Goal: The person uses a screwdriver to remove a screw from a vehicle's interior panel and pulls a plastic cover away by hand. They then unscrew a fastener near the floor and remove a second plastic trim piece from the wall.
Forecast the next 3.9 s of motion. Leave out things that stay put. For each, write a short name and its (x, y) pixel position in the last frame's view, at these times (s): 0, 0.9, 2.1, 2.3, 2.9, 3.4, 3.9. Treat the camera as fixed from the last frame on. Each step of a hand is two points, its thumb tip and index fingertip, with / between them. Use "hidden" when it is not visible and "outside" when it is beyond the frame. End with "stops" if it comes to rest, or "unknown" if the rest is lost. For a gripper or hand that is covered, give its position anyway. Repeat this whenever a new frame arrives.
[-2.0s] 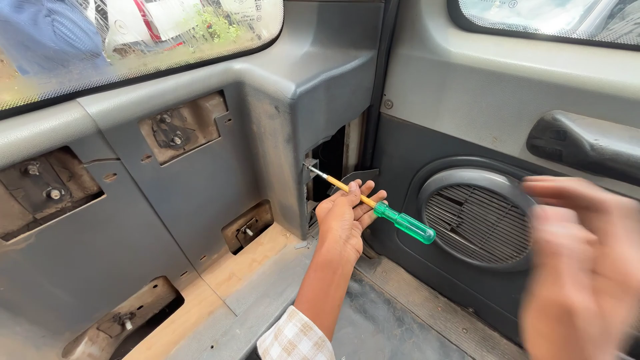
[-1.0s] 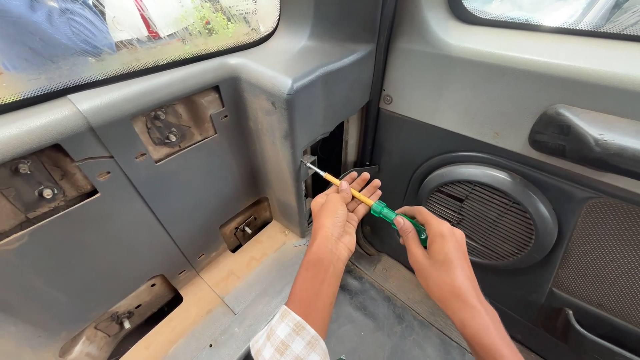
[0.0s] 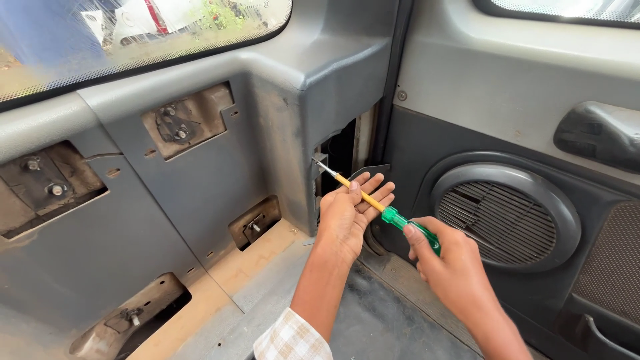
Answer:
left hand: (352, 180)/(367, 174) (350, 182)/(360, 180) (354, 181)/(363, 181) (355, 181)/(365, 179) (353, 183)/(364, 177) (350, 177)/(358, 178) (311, 159)/(325, 162)
right hand: (404, 228)/(408, 231) (395, 231)/(399, 221) (389, 235)/(400, 225) (393, 235)/(396, 245) (398, 233)/(395, 230) (395, 231)/(405, 213) (398, 233)/(403, 218)

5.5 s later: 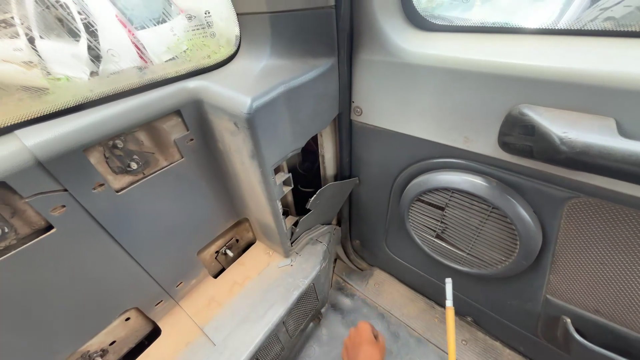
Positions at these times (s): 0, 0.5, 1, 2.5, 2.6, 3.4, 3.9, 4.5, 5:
green-handled screwdriver with yellow shaft: hidden hidden (388, 228) (377, 312) (382, 295) (372, 279) (380, 275) (374, 270) (382, 272)
flat gray plastic cover: (323, 208) (339, 179) (330, 185) (263, 252) (266, 253) (304, 245) (301, 241) (298, 277) (298, 277)
left hand: (376, 332)/(372, 332) (340, 187)/(331, 163) (324, 180)/(319, 179) (236, 271)/(223, 258) (239, 275)/(225, 265) (280, 301)/(287, 279) (287, 293)/(281, 256) (366, 273)/(360, 284) (367, 261)/(371, 267)

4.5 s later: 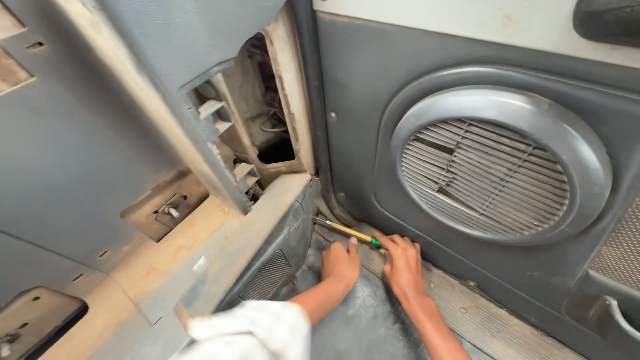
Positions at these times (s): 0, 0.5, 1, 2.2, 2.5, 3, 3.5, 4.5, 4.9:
left hand: (355, 240)/(346, 253) (358, 225)/(363, 232) (357, 222)/(361, 227) (353, 220)/(362, 224) (353, 220)/(362, 224) (354, 220)/(363, 223) (351, 220)/(360, 223) (353, 217)/(359, 219) (351, 218)/(357, 217)
right hand: (388, 251)/(376, 231) (395, 253)/(385, 235) (390, 250)/(399, 238) (405, 235)/(404, 241) (405, 235)/(404, 241) (405, 234)/(405, 241) (403, 236)/(402, 240) (411, 236)/(404, 242) (400, 239)/(396, 228)

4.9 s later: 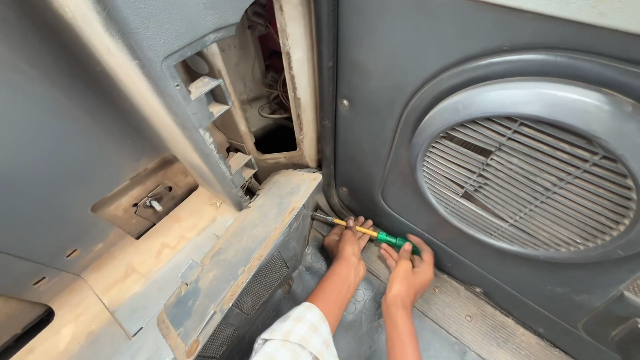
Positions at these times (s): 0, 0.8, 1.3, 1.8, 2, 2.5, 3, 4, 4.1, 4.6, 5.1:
right hand: (406, 246)/(402, 233) (421, 247)/(416, 242) (419, 241)/(420, 249) (419, 248)/(429, 243) (422, 236)/(419, 245) (415, 249)/(414, 243) (415, 232)/(409, 246) (413, 231)/(403, 237) (412, 234)/(403, 239) (585, 341)/(578, 314) unknown

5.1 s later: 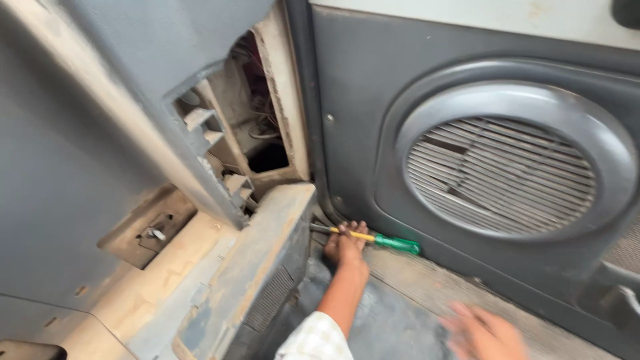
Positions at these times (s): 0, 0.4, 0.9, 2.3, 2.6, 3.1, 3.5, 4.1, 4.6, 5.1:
green-handled screwdriver with yellow shaft: (368, 237) (373, 240) (374, 240) (381, 241) (378, 239) (378, 239) (378, 237) (379, 238) stops
left hand: (346, 226)/(349, 227) (344, 229)/(351, 225) (346, 227)/(353, 227) (367, 231)/(372, 233) (363, 225)/(370, 228) (364, 227)/(369, 231) (373, 226)/(380, 233) (378, 228)/(383, 233) (357, 228)/(365, 232) (358, 230)/(364, 235)

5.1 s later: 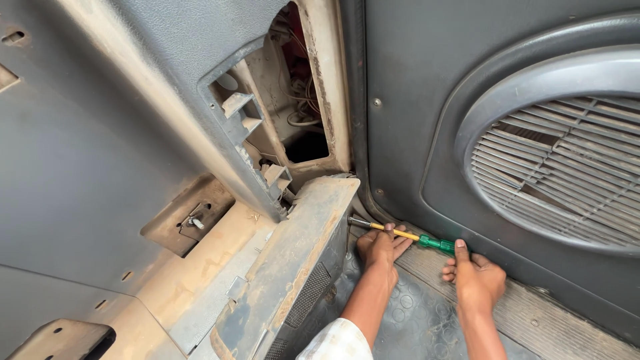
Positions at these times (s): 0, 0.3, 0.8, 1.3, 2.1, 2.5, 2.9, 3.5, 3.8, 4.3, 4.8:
green-handled screwdriver with yellow shaft: (413, 237) (414, 235) (412, 235) (411, 237) (415, 236) (414, 233) (415, 233) (416, 235) (410, 234) (407, 239) (413, 222)
left hand: (390, 222)/(397, 228) (390, 221)/(398, 227) (389, 221)/(398, 226) (387, 222)/(396, 225) (404, 224)/(411, 231) (401, 221)/(411, 226) (401, 224)/(410, 227) (398, 224)/(407, 226) (395, 225)/(402, 226) (391, 224)/(401, 226) (396, 216)/(403, 218)
right hand: (457, 242)/(452, 256) (458, 240)/(452, 253) (457, 241)/(452, 253) (457, 242)/(453, 250) (464, 236)/(456, 253) (462, 242)/(452, 249) (461, 235)/(454, 253) (457, 242)/(451, 253) (452, 242)/(453, 252) (452, 238)/(442, 250) (512, 310)/(508, 311)

